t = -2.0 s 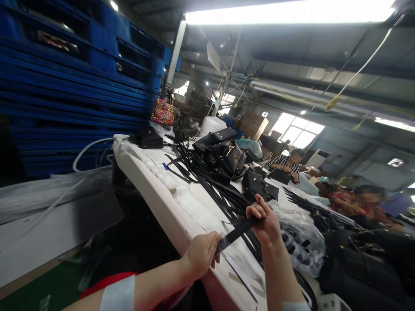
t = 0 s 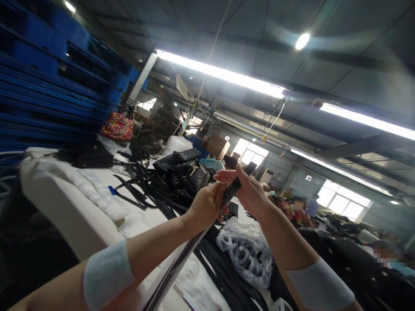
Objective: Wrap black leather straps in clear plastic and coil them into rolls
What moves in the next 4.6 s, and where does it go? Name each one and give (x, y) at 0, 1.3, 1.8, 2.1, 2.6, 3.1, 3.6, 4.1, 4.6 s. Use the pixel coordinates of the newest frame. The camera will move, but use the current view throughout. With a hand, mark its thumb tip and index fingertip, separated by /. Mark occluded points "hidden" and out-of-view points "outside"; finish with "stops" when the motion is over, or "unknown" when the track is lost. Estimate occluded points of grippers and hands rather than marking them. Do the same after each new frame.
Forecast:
black strap in clear plastic sleeve: (198, 238) (218, 218) (202, 239) (232, 213) (193, 248) (188, 245) (193, 249) (193, 284) (148, 305)
black strap in clear plastic sleeve: (195, 238) (219, 214) (199, 232) (231, 196) (191, 243) (187, 238) (193, 237) stops
left hand: (228, 185)/(227, 202) (165, 298)/(170, 288) (77, 249)/(70, 255) (170, 228)/(169, 223) (155, 281)/(152, 282) (144, 271)/(143, 265) (146, 280)/(133, 294) unknown

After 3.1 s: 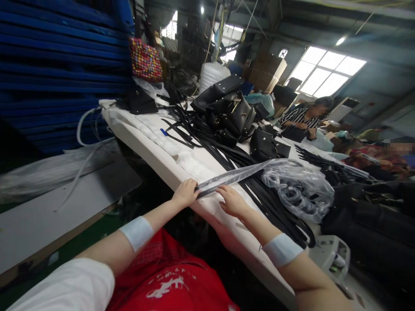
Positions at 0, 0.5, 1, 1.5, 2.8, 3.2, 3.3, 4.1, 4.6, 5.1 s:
black strap in clear plastic sleeve: (233, 179) (239, 183) (241, 212) (204, 219) (213, 209) (225, 205) (237, 197) (231, 205) (214, 211) (189, 169)
left hand: (199, 191)/(198, 187) (201, 200)/(194, 206) unknown
right hand: (223, 202)/(216, 190) (222, 205)/(218, 190) (232, 173)/(222, 168) unknown

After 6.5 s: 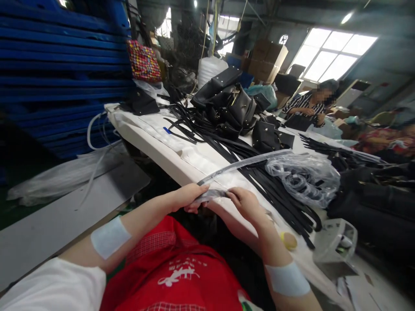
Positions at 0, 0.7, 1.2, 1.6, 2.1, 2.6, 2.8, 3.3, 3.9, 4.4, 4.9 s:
black strap in clear plastic sleeve: (209, 196) (207, 257) (210, 246) (208, 254) (208, 250) (208, 250) (209, 250) (209, 248) (207, 249) (204, 250) (204, 252)
small paper label strip: hidden (247, 212) (247, 212) (247, 212) (247, 212) (247, 212) (247, 212) (247, 212) (247, 209) (223, 237) (214, 238)
left hand: (210, 185)/(204, 205) (219, 230)/(223, 225) (220, 227)/(223, 231) (217, 235)/(218, 242) (216, 231)/(217, 239) (216, 230)/(218, 239) (217, 230)/(218, 238) (218, 229)/(219, 237) (216, 231)/(218, 239) (211, 227)/(213, 237) (213, 231)/(215, 240)
right hand: (228, 193)/(228, 198) (214, 249)/(212, 250) (215, 240)/(213, 242) (237, 226)/(236, 224) (255, 213)/(256, 214) (255, 215)/(255, 212) (255, 214)/(255, 214) (258, 210)/(256, 216) (249, 212)/(247, 214) (238, 229)/(238, 227) (222, 238)/(219, 237)

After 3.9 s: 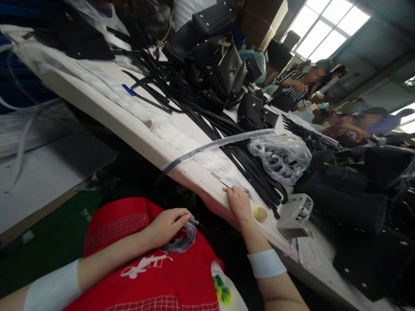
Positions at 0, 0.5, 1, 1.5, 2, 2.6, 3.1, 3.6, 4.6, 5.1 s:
black strap in clear plastic sleeve: (181, 236) (177, 236) (177, 239) (184, 245) (182, 242) (185, 241) (199, 229) (202, 237) (208, 209) (207, 197)
small paper label strip: (226, 189) (198, 226) (188, 225) (195, 224) (191, 220) (190, 230) (207, 223) (204, 228) (210, 207) (211, 209)
left hand: (191, 216)/(193, 224) (186, 212)/(188, 221) (187, 217)/(190, 225) (194, 233)/(194, 241) (189, 223)/(186, 235) (193, 237)/(189, 227) (212, 217)/(209, 219) (211, 220)/(205, 222) (209, 205)/(211, 202) (209, 206)/(214, 199)
right hand: (228, 193)/(226, 194) (215, 216)/(215, 214) (197, 224)/(194, 224) (190, 219)/(189, 229) (195, 214)/(191, 221) (191, 226)/(191, 227) (217, 235)/(214, 217) (319, 224)/(304, 225) (211, 209)/(206, 218) (204, 205)/(198, 210)

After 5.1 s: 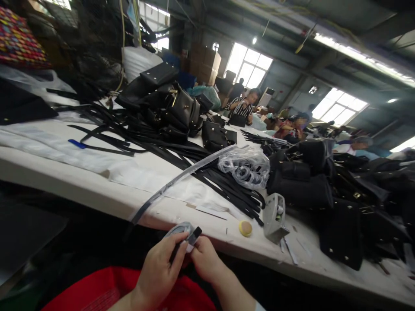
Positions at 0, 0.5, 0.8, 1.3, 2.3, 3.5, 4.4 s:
black strap in clear plastic sleeve: (183, 236) (179, 235) (178, 243) (196, 246) (185, 244) (185, 251) (187, 232)
small paper label strip: (189, 247) (181, 228) (182, 235) (199, 242) (189, 244) (186, 249) hidden
left hand: (185, 245)/(189, 236) (180, 223)/(182, 221) (182, 227)/(185, 226) (194, 249)/(201, 233) (193, 238)/(189, 233) (186, 246)/(188, 240) (191, 254)/(200, 240)
right hand: (181, 246)/(177, 255) (187, 247)/(180, 238) (190, 236)/(184, 243) (202, 233)/(200, 236) (291, 217)/(286, 226) (187, 253)/(190, 265) (193, 250)/(189, 232)

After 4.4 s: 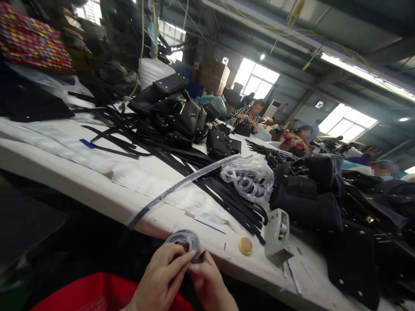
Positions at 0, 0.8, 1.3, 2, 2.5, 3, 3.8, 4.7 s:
black strap in clear plastic sleeve: (182, 183) (187, 180) (203, 225) (142, 251) (136, 262) (155, 252) (143, 229) (103, 232)
left hand: (186, 270)/(196, 255) (148, 221)/(142, 231) unknown
right hand: (188, 267)/(186, 245) (192, 217)/(191, 210) (201, 187)/(196, 182) (156, 289)/(156, 261) (128, 282)/(123, 290) (163, 242)/(150, 271) (162, 234)/(154, 231) (129, 244)/(120, 227)

